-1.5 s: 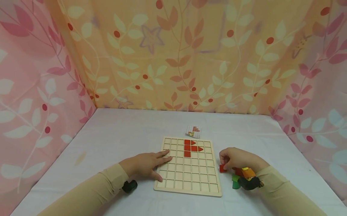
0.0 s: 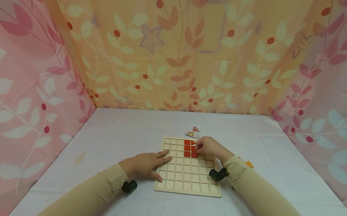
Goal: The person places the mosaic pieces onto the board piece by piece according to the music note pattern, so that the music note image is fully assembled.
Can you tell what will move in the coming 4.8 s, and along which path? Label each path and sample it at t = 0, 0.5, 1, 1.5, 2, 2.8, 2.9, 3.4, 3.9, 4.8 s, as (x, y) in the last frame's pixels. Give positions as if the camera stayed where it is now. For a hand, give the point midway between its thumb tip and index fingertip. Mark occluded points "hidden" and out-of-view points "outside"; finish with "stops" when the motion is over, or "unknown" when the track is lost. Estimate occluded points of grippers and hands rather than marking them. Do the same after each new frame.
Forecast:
red square tile: hidden hidden hidden hidden (238, 160) (238, 162) (238, 162) (239, 164) (230, 155) (203, 154)
right hand: (196, 153) (197, 154) (209, 153) (229, 161) (240, 161) (239, 163) (238, 163) (238, 166) (228, 155) (203, 152)

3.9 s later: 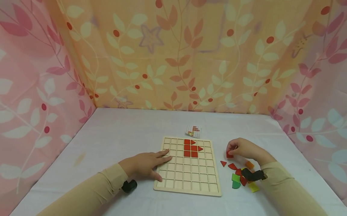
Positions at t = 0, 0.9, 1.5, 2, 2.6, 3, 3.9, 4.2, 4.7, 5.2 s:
red square tile: (230, 154) (203, 153) stops
red triangle tile: (223, 163) (223, 163) (223, 163) (223, 163) (223, 163) (223, 163) (220, 158) (213, 152) (208, 155) (208, 155)
right hand: (228, 155) (203, 151) (203, 154) (205, 153) (221, 160) (223, 164) (219, 159) (212, 154) (208, 155) (208, 155)

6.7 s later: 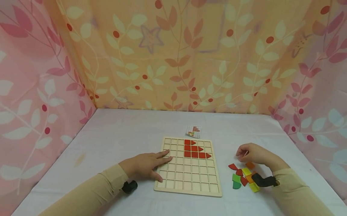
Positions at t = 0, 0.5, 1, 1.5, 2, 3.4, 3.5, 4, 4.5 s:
orange square tile: (250, 165) (250, 165) (249, 164) (249, 162) (228, 153) (187, 160) stops
right hand: (239, 161) (252, 166) (250, 165) (249, 165) (229, 154) (188, 159) (188, 160) (188, 161) (202, 155)

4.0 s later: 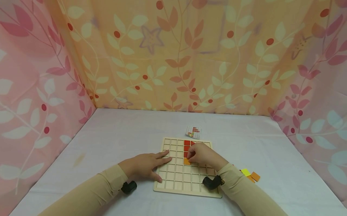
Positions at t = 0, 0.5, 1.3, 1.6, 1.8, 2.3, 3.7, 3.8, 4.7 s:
light green square tile: (236, 179) (236, 179) (236, 179) (236, 179) (236, 179) (234, 179) (226, 172) (222, 169) (189, 169)
right hand: (188, 162) (202, 156) (232, 167) (236, 176) (235, 180) (235, 181) (226, 174) (221, 173) (187, 172)

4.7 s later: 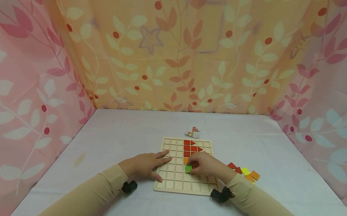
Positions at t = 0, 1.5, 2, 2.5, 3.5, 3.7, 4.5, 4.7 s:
orange square tile: (255, 175) (255, 175) (255, 175) (255, 175) (255, 175) (255, 174) (237, 165) (220, 163)
right hand: (187, 171) (188, 170) (198, 165) (221, 162) (256, 177) (256, 177) (238, 166) (222, 164)

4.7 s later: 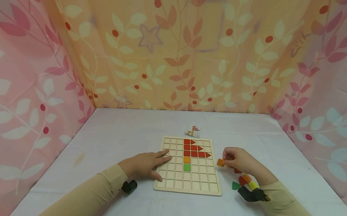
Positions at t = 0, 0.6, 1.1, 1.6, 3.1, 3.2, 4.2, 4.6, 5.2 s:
orange square tile: (221, 163) (191, 171) (187, 174) stops
red quarter-circle tile: (232, 165) (232, 165) (232, 165) (232, 165) (231, 165) (231, 165) (223, 160) (206, 164) (188, 180)
right hand: (222, 163) (193, 170) (187, 173) (187, 176) (231, 167) (231, 166) (222, 164) (206, 167) (188, 179)

